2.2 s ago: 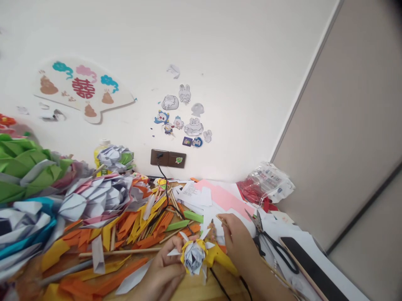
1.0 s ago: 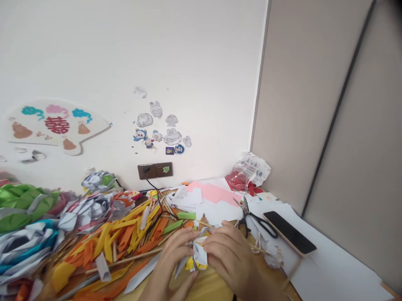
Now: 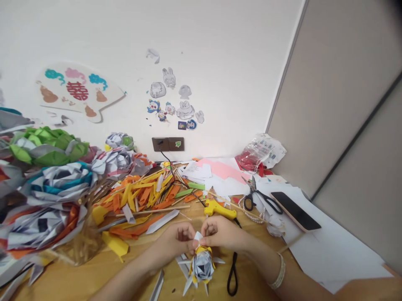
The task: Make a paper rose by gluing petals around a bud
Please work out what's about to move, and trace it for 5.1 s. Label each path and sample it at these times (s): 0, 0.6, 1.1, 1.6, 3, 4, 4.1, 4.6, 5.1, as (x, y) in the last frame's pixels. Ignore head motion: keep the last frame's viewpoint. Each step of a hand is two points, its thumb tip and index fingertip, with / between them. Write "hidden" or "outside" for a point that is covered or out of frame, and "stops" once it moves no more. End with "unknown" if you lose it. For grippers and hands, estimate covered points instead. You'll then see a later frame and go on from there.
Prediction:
white and yellow paper rose: (202, 263) (198, 259) (194, 264) (194, 260) (196, 232) (192, 230) (195, 230) (195, 240) (189, 247)
left hand: (203, 242)/(195, 242) (199, 239)/(193, 247) (197, 244)/(191, 245) (195, 240)/(192, 242) (187, 234)/(195, 217) (183, 232)/(191, 213) (185, 233)/(194, 216) (191, 222)/(194, 226) (189, 227)/(187, 236)
right hand: (198, 246)/(202, 239) (199, 243)/(200, 238) (194, 246)/(195, 240) (195, 241)/(195, 242) (201, 219)/(193, 220) (201, 221)/(194, 215) (202, 218)/(195, 215) (199, 223)/(194, 223) (195, 229)/(188, 224)

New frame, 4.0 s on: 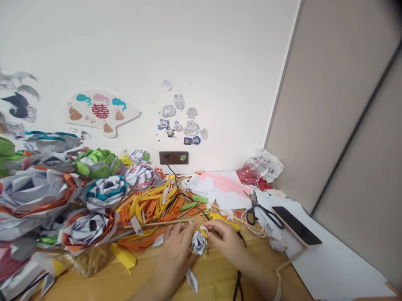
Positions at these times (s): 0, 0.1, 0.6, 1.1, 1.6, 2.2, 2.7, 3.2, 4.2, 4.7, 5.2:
white and yellow paper rose: (200, 242) (202, 242) (203, 252) (197, 259) (199, 260) (203, 248) (200, 240) (198, 241) (208, 225) (205, 255) (205, 267)
left hand: (191, 244)/(199, 225) (192, 245)/(202, 227) (199, 234)/(201, 238) (197, 239)/(195, 248) (198, 239)/(195, 249) (201, 247)/(201, 227) (197, 245)/(192, 216) (196, 247)/(194, 213) (191, 229)/(186, 210) (205, 236)/(206, 239) (207, 245)/(202, 249)
right hand: (208, 233)/(201, 227) (208, 230)/(202, 227) (206, 236)/(201, 235) (202, 241)/(196, 236) (203, 241)/(198, 243) (209, 235)/(205, 236) (206, 233)/(199, 226) (208, 231)/(198, 225) (214, 215)/(212, 217) (204, 236)/(205, 235) (202, 248)/(203, 246)

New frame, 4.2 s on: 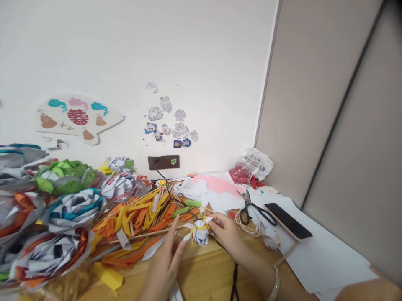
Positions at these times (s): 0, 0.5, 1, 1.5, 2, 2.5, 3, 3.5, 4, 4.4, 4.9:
white and yellow paper rose: (200, 232) (198, 265) (198, 278) (197, 283) (197, 281) (198, 279) (196, 277) (196, 255) (196, 257) (190, 254) (188, 250)
left hand: (182, 238)/(177, 218) (197, 244)/(199, 246) (200, 253)/(194, 258) (198, 260)/(190, 265) (196, 256)/(190, 263) (195, 255)/(193, 262) (195, 251)/(193, 260) (193, 264)/(200, 233) (191, 265)/(196, 231) (186, 262)/(193, 232) (186, 257)/(193, 235)
right hand: (206, 220)/(205, 222) (196, 244)/(197, 243) (195, 257)/(196, 254) (196, 263)/(196, 258) (197, 261)/(197, 259) (195, 257)/(197, 260) (200, 255)/(198, 260) (200, 236)/(198, 238) (201, 241)/(197, 245) (198, 247)/(190, 240) (204, 233)/(197, 230)

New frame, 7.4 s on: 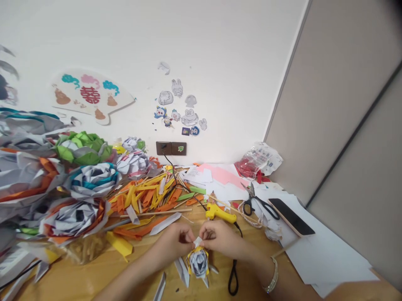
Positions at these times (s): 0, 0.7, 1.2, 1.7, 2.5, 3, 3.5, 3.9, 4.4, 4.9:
white and yellow paper rose: (199, 261) (194, 233) (196, 233) (189, 228) (183, 221) (177, 221) (180, 221) (177, 223) (173, 222) (189, 232)
yellow hot glue gun: (220, 213) (220, 213) (220, 213) (220, 213) (219, 204) (216, 221) (215, 220) (215, 220) (211, 214) (208, 220)
left hand: (195, 246)/(192, 248) (195, 245)/(202, 218) (195, 241)/(201, 221) (190, 234)/(191, 214) (189, 225)/(185, 210) (181, 220)/(175, 206) (181, 224)/(175, 208) (179, 224)/(174, 208) (180, 219)/(171, 206) (189, 235)/(185, 212)
right hand: (200, 246)/(199, 243) (200, 225)/(201, 223) (202, 221)/(200, 222) (203, 224)/(197, 211) (225, 210)/(220, 203) (210, 227)/(208, 226) (208, 229)/(212, 230) (207, 229)/(215, 232) (217, 218)/(213, 219) (208, 227)/(197, 218)

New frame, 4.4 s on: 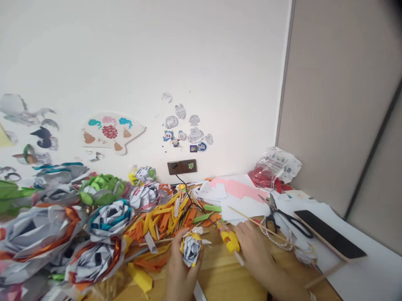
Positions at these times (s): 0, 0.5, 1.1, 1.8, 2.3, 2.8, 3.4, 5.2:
white and yellow paper rose: (191, 248) (208, 260) (209, 261) (208, 262) (205, 256) (204, 257) (206, 255) (209, 254)
yellow hot glue gun: (229, 239) (226, 253) stops
left hand: (198, 245)/(188, 230) (209, 262)/(202, 236) (205, 267)/(207, 238) (207, 266)/(208, 243) (213, 259)/(208, 238) (210, 262)/(206, 238) (204, 258)/(206, 236) (209, 259)/(211, 237)
right hand: (238, 240)/(234, 240) (228, 253)/(214, 243) (224, 260)/(212, 250) (224, 269)/(210, 250) (225, 259)/(213, 239) (222, 268)/(208, 247) (225, 265)/(210, 239) unknown

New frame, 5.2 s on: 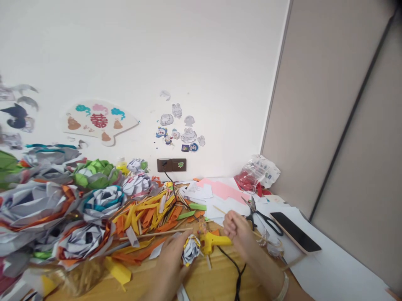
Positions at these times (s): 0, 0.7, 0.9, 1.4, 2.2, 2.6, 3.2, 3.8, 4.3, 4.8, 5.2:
white and yellow paper rose: (191, 249) (190, 248) (189, 248) (190, 253) (204, 249) (198, 270) (203, 281) (202, 283) (202, 282) (205, 286) (204, 281)
left hand: (191, 254)/(195, 233) (196, 253)/(193, 232) (194, 252)/(191, 231) (196, 257)/(195, 235) (194, 239)/(196, 247) (201, 248)/(203, 254) (204, 260)/(200, 259) (203, 258)/(196, 262) (196, 260)/(197, 263) (198, 266)/(200, 273) (200, 259)/(196, 270)

